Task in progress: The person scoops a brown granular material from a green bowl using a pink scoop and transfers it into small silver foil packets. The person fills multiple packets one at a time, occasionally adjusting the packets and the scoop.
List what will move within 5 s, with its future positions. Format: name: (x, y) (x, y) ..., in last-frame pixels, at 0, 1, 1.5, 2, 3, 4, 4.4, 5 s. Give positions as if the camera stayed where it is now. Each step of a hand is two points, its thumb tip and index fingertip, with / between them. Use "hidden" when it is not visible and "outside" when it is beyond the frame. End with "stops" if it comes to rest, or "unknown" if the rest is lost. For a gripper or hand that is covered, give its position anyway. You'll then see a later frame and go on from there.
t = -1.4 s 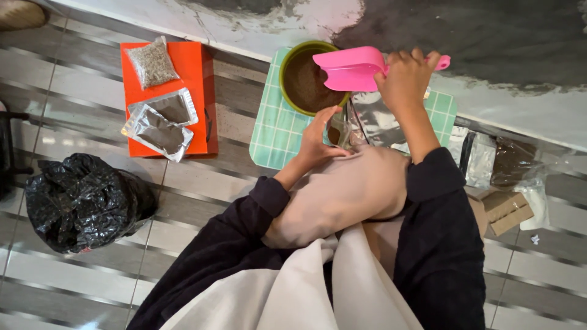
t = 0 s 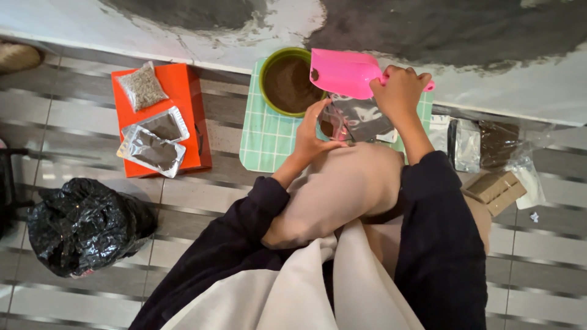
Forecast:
pink plastic scoop: (354, 74) (416, 97) (414, 112) (417, 84) (331, 62) (334, 64) (333, 69) (335, 74)
silver foil pouch with clear front: (333, 122) (370, 117) (370, 125) (362, 116) (319, 123) stops
left hand: (349, 147)/(326, 99) (377, 137)/(356, 90) (385, 130)/(366, 84) (366, 137)/(342, 89) (332, 144)/(310, 98) (338, 141)/(313, 104) stops
right hand: (377, 84)/(384, 86) (442, 114)/(449, 119) (457, 120)/(456, 131) (448, 100)/(457, 107) (353, 66)/(358, 57) (357, 66)/(362, 64) (356, 70)/(361, 70) (357, 81)/(363, 86)

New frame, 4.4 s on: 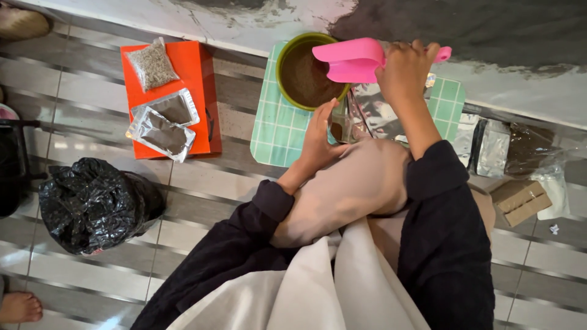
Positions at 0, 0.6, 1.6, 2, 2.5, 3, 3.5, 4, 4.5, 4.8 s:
pink plastic scoop: (359, 60) (360, 66) (443, 72) (496, 97) (490, 104) (488, 83) (374, 53) (357, 52) (353, 58) (352, 61)
silver foil pouch with clear front: (339, 127) (340, 124) (395, 127) (416, 113) (409, 115) (403, 107) (332, 130) stops
left hand: (357, 143)/(334, 100) (356, 142)/(333, 99) (408, 153)/(398, 101) (427, 133)/(416, 85) (428, 109)/(417, 63) (419, 111)/(398, 62) (350, 151)/(327, 103) (346, 152)/(322, 107) stops
right hand: (384, 64)/(390, 64) (383, 75)/(390, 82) (469, 97)/(470, 109) (516, 127)/(520, 148) (521, 130)/(527, 136) (526, 113)/(525, 130) (409, 54)/(411, 58) (391, 50)/(388, 51) (386, 54)/(383, 55) (385, 60)/(383, 62)

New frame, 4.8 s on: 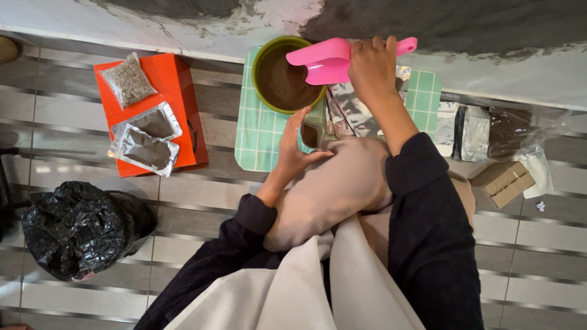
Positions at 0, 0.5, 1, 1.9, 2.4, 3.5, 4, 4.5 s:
pink plastic scoop: (329, 60) (331, 65) (338, 65) (387, 72) (437, 88) (444, 98) (439, 80) (315, 80)
silver foil pouch with clear front: (313, 133) (313, 133) (315, 135) (359, 124) (382, 113) (381, 116) (378, 111) (313, 138)
left hand: (333, 153)/(305, 110) (334, 153)/(305, 110) (335, 154)/(307, 111) (374, 146)/(354, 98) (388, 132)/(370, 88) (384, 112)/(365, 67) (382, 127)/(365, 76) (331, 159)/(309, 112)
right hand: (362, 57)/(360, 59) (357, 69)/(362, 67) (359, 71)/(367, 73) (412, 90)/(419, 93) (458, 110)/(464, 119) (489, 130)/(486, 136) (474, 106)/(478, 119) (342, 80)/(343, 67)

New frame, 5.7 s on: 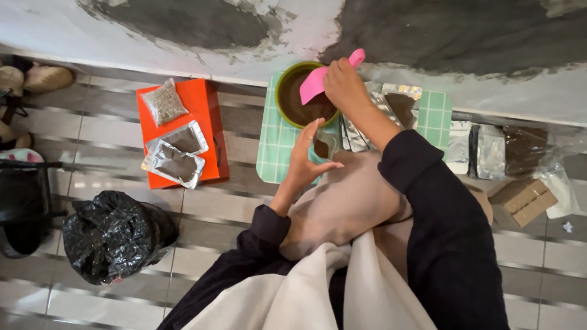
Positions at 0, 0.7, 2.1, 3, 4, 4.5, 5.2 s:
pink plastic scoop: (317, 82) (330, 80) stops
silver foil pouch with clear front: (325, 146) (476, 62) (528, 59) (570, 40) (528, 64) (519, 81) (452, 79)
left hand: (342, 165)/(319, 120) (488, 2)/(578, 14) (524, 64)/(524, 36) (522, 76)/(498, 55) (513, 71)/(482, 80) (514, 83)/(481, 83) (476, 88)/(504, 6)
right hand: (335, 78)/(336, 81) (463, 115)/(458, 69) (532, 70)/(524, 89) (547, 75)/(530, 105) (511, 106)/(525, 119) (542, 95)/(516, 73) (434, 116)/(463, 43)

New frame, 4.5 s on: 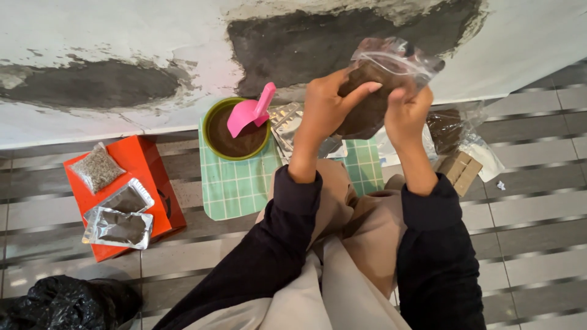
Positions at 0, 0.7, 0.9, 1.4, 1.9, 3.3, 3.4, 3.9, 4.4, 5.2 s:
pink plastic scoop: (249, 114) (249, 114) (249, 114) (249, 114) (247, 117) (262, 104) (262, 104) (268, 109) (278, 106) (322, 90)
silver foil pouch with clear front: (382, 85) (326, 96) (315, 94) (309, 121) (286, 162) (275, 156) (275, 156) (275, 157) (276, 153) (303, 138)
left hand: (374, 89)/(355, 92) (334, 102)/(333, 36) (295, 85)/(295, 25) (335, 151)/(316, 87) (300, 190)/(276, 145) (294, 172)/(268, 131) (294, 172)/(268, 130) (295, 173)/(268, 131) (295, 173)/(267, 130) (314, 150)/(288, 113)
right hand: (397, 93)/(384, 78) (326, 129)/(334, 64) (316, 122)/(324, 78) (311, 122)/(319, 117) (268, 131)/(252, 100) (283, 98)/(285, 96) (282, 98)/(284, 95) (285, 104)/(285, 96) (298, 105)/(304, 102) (357, 97)/(367, 103)

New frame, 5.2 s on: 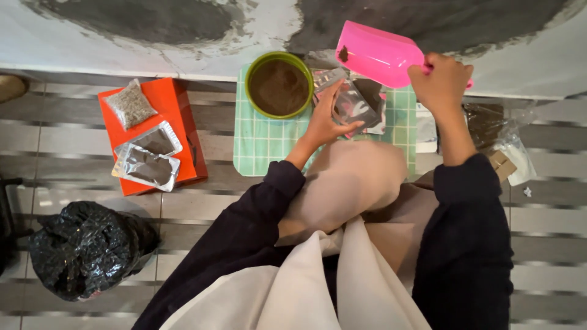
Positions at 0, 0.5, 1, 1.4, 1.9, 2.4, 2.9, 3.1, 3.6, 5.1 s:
pink plastic scoop: (386, 58) (429, 81) (429, 93) (426, 89) (403, 58) (319, 67) (309, 66) (308, 67) (311, 71) (402, 65)
silver foil pouch with clear front: (353, 107) (367, 102) (371, 107) (370, 112) (359, 103) (314, 124) (310, 123) (311, 124) (310, 122) (355, 101)
left hand: (361, 122)/(343, 78) (383, 111)/(367, 69) (391, 106)/(374, 66) (391, 108)/(373, 65) (370, 120)/(352, 76) (331, 141)/(309, 98) (327, 141)/(304, 100) (327, 141)/(304, 99) (327, 140)/(302, 97) (361, 111)/(346, 70)
right hand: (421, 72)/(431, 80) (465, 100)/(472, 112) (466, 111)/(468, 117) (471, 105)/(464, 124) (437, 70)/(442, 83) (350, 62)/(342, 59) (338, 61)/(333, 61) (338, 61)/(333, 61) (332, 76)/(337, 69) (429, 84)/(436, 88)

